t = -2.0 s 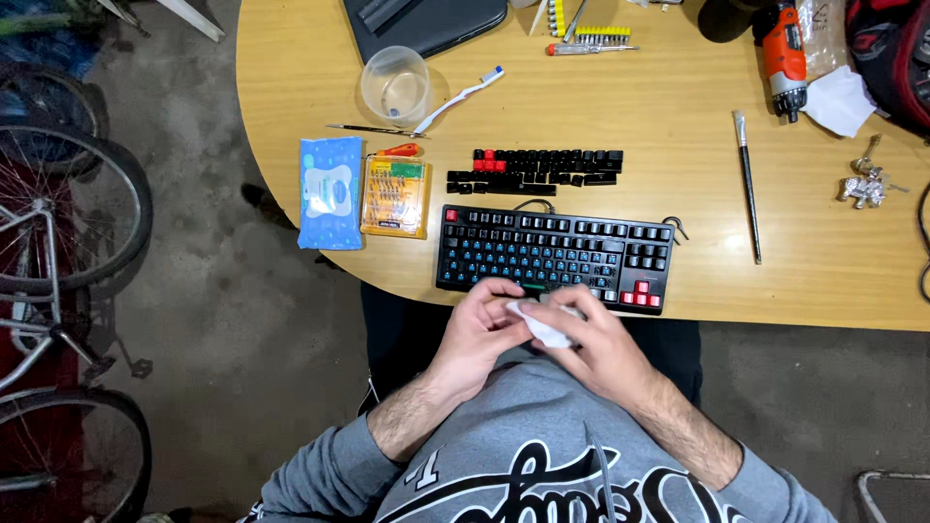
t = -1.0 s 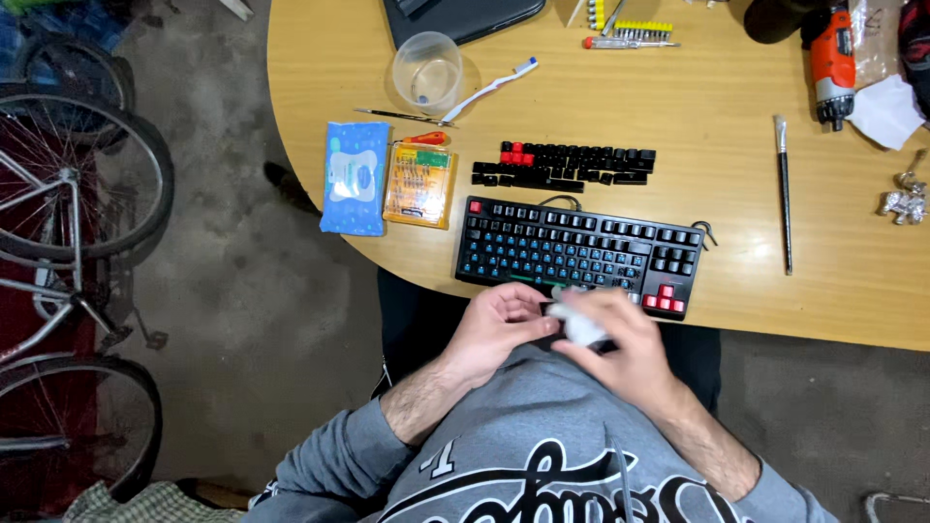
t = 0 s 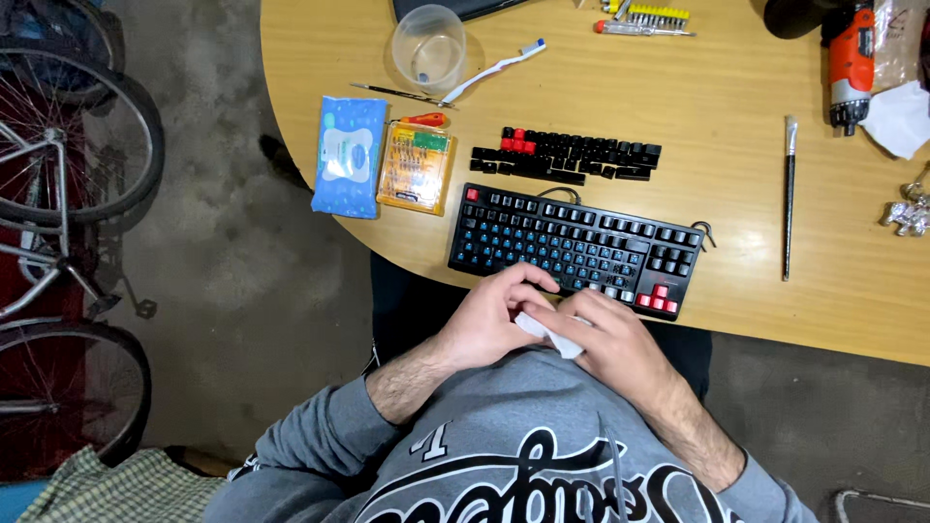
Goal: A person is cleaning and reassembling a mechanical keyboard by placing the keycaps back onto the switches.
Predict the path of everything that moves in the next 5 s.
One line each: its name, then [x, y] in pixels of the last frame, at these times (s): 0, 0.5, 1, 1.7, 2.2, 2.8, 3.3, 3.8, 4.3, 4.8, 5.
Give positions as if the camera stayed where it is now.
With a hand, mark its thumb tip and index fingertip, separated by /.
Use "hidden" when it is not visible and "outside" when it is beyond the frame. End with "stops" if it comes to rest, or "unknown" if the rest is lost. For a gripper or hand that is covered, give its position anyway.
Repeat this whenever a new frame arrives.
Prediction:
white cleaning wipe: [552, 334] [575, 331] [596, 333] [582, 308] [566, 311] [572, 302] [572, 303] [572, 303] [573, 304] [573, 300] [573, 296]
medium-width black keycap: [544, 304] [546, 303] [548, 314] [540, 301] [465, 246] [466, 232] stops
left hand: [547, 338]/[556, 286] [548, 323]/[551, 291] [544, 335]/[547, 295] [550, 316]/[544, 289] [464, 258]/[468, 255] [463, 243]/[467, 238] [465, 239]/[468, 237] [472, 255]/[465, 230] [483, 271]/[471, 234] [478, 155]/[478, 148] [476, 154]/[470, 148]
right hand: [548, 332]/[534, 315] [553, 333]/[552, 313] [562, 331]/[569, 335] [556, 303]/[562, 294] [551, 300]/[552, 295] [554, 297]/[554, 293] [557, 295]/[557, 290] [559, 295]/[560, 290] [558, 295]/[559, 290] [559, 291]/[557, 285] [562, 288]/[561, 282]

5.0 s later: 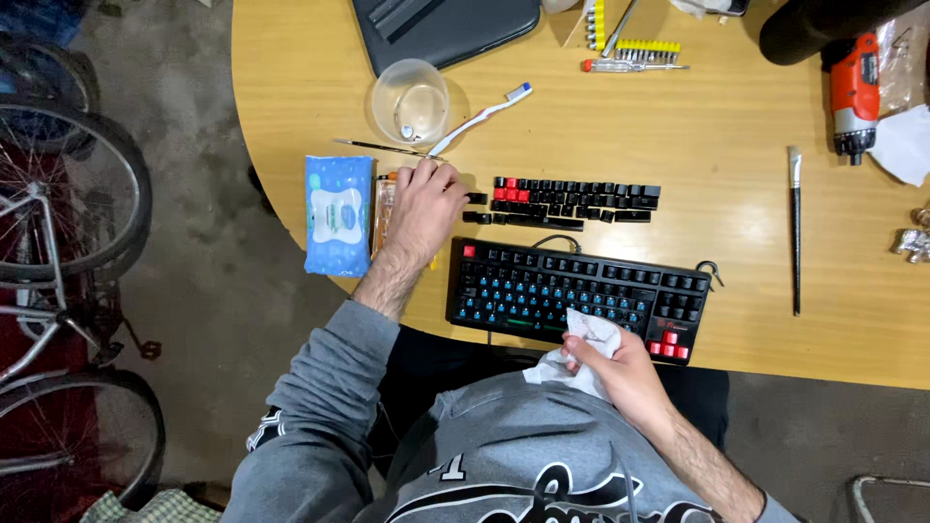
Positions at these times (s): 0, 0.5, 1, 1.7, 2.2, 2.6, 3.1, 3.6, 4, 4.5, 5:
white cleaning wipe: [581, 349] [564, 348] [558, 330] [597, 399] [560, 381] [566, 407] [618, 374] [562, 414] [555, 409] [603, 399] [550, 382]
wide black keycap: [475, 198] [471, 191] [544, 335] [535, 340] [536, 354] [536, 365] [537, 378] [534, 378] [531, 378] [528, 378] [517, 365]
left hand: [468, 202]/[462, 197] [471, 200]/[467, 187] [560, 344]/[556, 341] [533, 348]/[537, 334] [559, 393]/[564, 380] [574, 423]/[569, 404] [549, 388]/[564, 359] [554, 402]/[564, 387] [546, 402]/[555, 386] [536, 393]/[531, 367] [508, 358]/[511, 351]
right hand: [569, 341]/[568, 333] [567, 359]/[566, 339] [552, 368]/[552, 347] [575, 399]/[589, 407] [566, 405]/[551, 374] [561, 423]/[555, 408] [616, 370]/[629, 363] [574, 410]/[549, 400] [564, 416]/[546, 403] [592, 377]/[608, 405] [527, 378]/[523, 365]

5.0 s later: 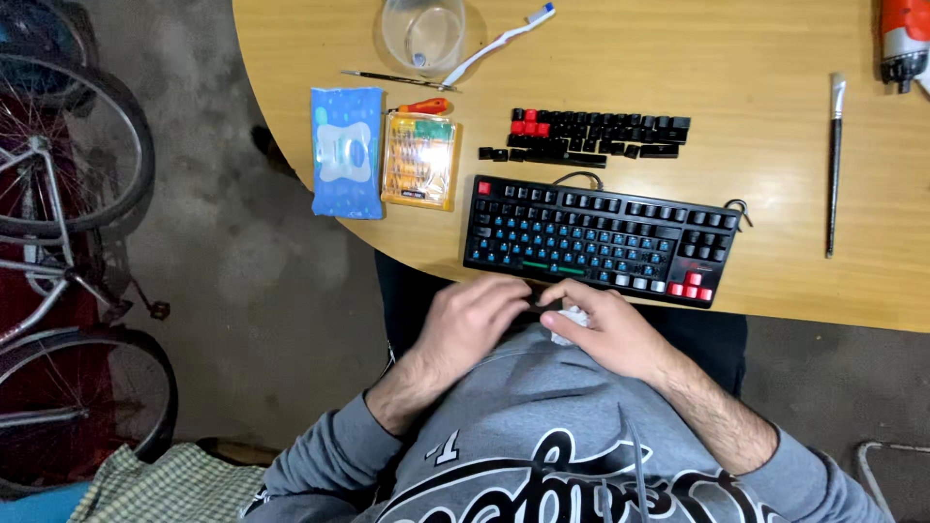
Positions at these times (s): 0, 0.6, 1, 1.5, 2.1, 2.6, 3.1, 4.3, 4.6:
white cleaning wipe: [568, 323] [580, 320] [582, 320] [582, 322] [581, 320] [584, 321] [586, 323] [578, 312] [594, 288]
wide black keycap: [535, 305] [487, 248] stops
small black keycap: [485, 153] [485, 153] [485, 153] [485, 153] [485, 153] [485, 153] [485, 153] [488, 155] [521, 204]
left hand: [525, 298]/[528, 291] [480, 250]/[482, 245] [486, 251]/[484, 250] [486, 251]/[484, 244] [483, 247]/[484, 245] [484, 244]/[477, 246] [497, 274]/[487, 250] [488, 168]/[481, 155] [523, 214]/[516, 199]
right hand: [545, 318]/[540, 306] [558, 315]/[550, 309] [558, 317]/[552, 309] [560, 317]/[553, 310] [561, 319]/[554, 311] [562, 320]/[555, 311] [565, 322]/[557, 314] [571, 332]/[567, 297] [605, 277]/[589, 269]

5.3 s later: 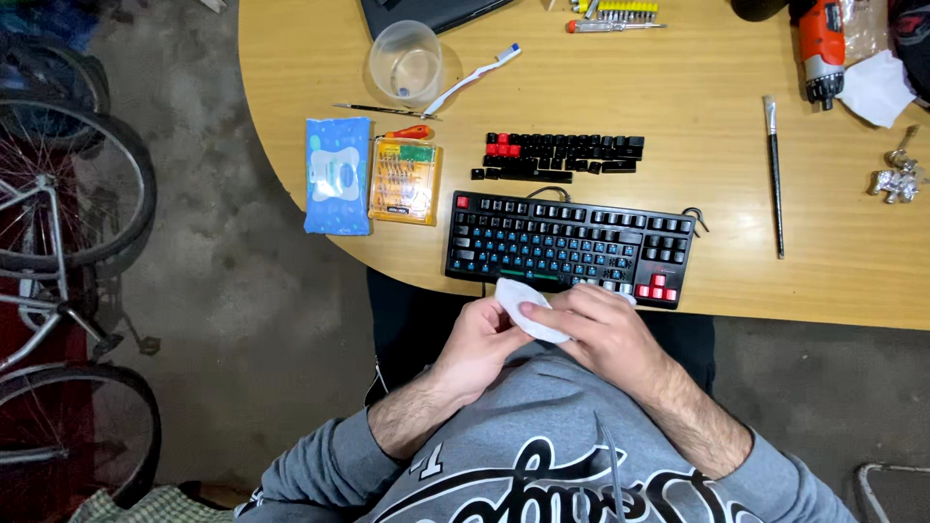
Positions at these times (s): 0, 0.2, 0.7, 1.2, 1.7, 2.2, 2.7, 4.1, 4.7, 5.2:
white cleaning wipe: [529, 309] [559, 316] [529, 330] [542, 326] [559, 299] [534, 331] [576, 320] [582, 296] [532, 335] [567, 329]
small black keycap: [521, 287] [530, 312] [526, 310] [523, 308] [519, 306] [524, 305] [528, 304] [525, 310] [493, 296] [472, 286]
left hand: [547, 319]/[544, 315] [534, 313]/[535, 300] [540, 348]/[538, 331] [541, 341]/[530, 292] [520, 316]/[519, 301] [536, 339]/[529, 300] [535, 317]/[527, 299] [527, 323]/[512, 289] [523, 344]/[511, 299] [476, 297]/[467, 282]
right hand: [542, 323]/[529, 312] [546, 326]/[554, 323] [544, 347]/[526, 327] [537, 343]/[535, 325] [547, 324]/[562, 274] [533, 341]/[531, 328] [552, 326]/[563, 300] [570, 305]/[570, 282] [523, 334]/[522, 332] [539, 335]/[561, 340]

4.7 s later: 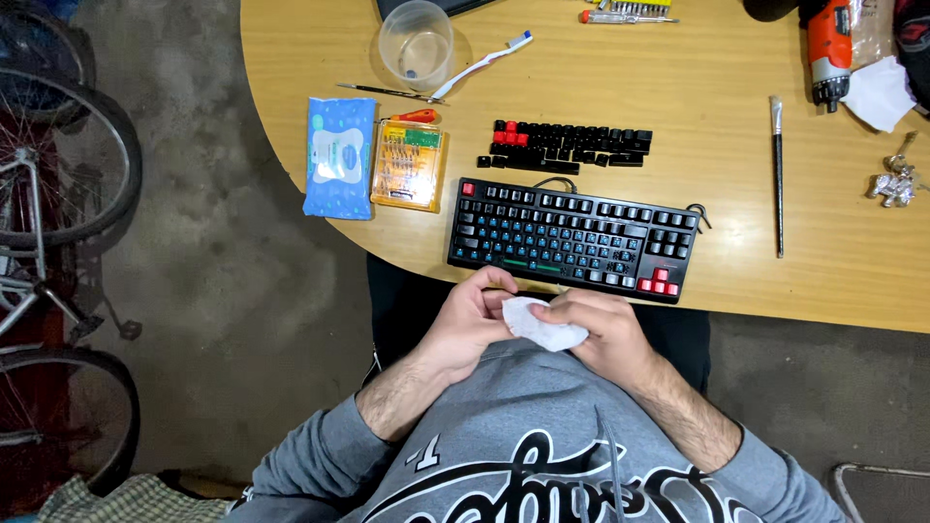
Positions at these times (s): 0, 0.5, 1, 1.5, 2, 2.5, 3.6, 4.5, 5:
white cleaning wipe: [542, 324] [576, 319] [570, 311] [572, 309] [570, 313] [571, 312] [573, 275] [625, 262] [628, 255]
small black keycap: [500, 284] [477, 275] [463, 257] stops
small black keycap: [484, 161] [484, 161] [484, 161] [484, 161] [484, 161] [484, 161] [482, 160] [576, 246] [577, 249]
left hand: [529, 334]/[519, 289] [481, 286]/[473, 271] [458, 260]/[461, 252] [458, 259]/[460, 259] [457, 259]/[460, 260] [466, 273]/[462, 257] [484, 179]/[475, 172] [558, 259]/[563, 243] [578, 249]/[578, 244]
right hand: [534, 323]/[532, 320] [548, 324]/[569, 330] [548, 311]/[565, 322] [549, 311]/[565, 320] [548, 315]/[562, 321] [550, 314]/[563, 320] [586, 287]/[562, 264] [641, 241]/[641, 233] [634, 239]/[632, 231]

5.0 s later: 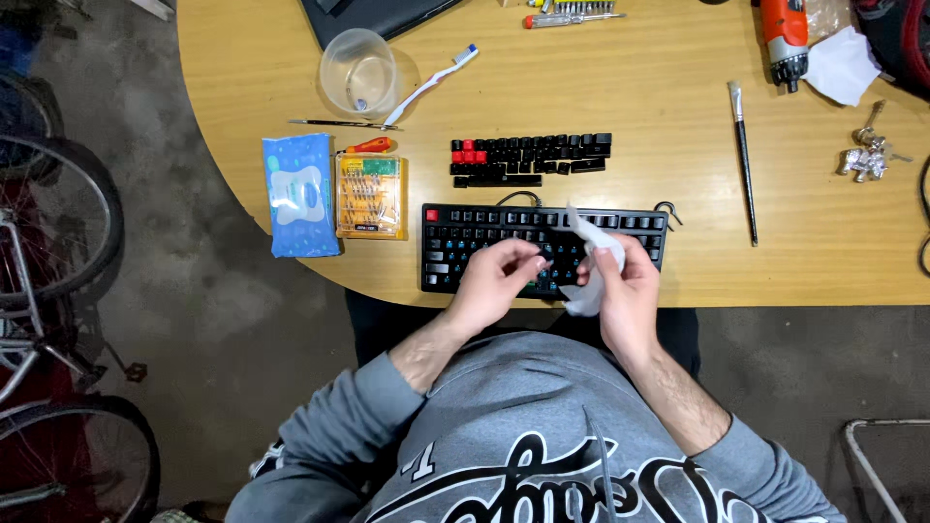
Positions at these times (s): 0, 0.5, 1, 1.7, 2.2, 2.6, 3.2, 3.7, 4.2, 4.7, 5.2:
white cleaning wipe: [594, 264] [546, 280] [585, 264] [540, 299] [531, 314] [580, 295] [553, 299] [533, 310] [560, 296] [545, 322] [551, 307]
small black keycap: [543, 263] [532, 269] [521, 274] hidden hidden [504, 292] [510, 286] [506, 289] [502, 292] [516, 307] [514, 295]
left hand: [543, 264]/[543, 258] [538, 280]/[542, 278] [521, 278]/[524, 274] [530, 308]/[534, 305] [523, 321]/[529, 319] [513, 305]/[509, 295] [521, 300]/[514, 280] [525, 310]/[528, 296] [506, 307]/[506, 292] [516, 317]/[527, 310] [517, 307]/[514, 280]
right hand: [598, 248]/[596, 240] [541, 285]/[541, 280] [602, 248]/[584, 232] [542, 303]/[532, 286] [519, 324]/[510, 303] [557, 287]/[562, 276] [537, 303]/[523, 284] [530, 310]/[509, 298] [547, 295]/[534, 282] [525, 320]/[526, 314] [533, 301]/[525, 294]

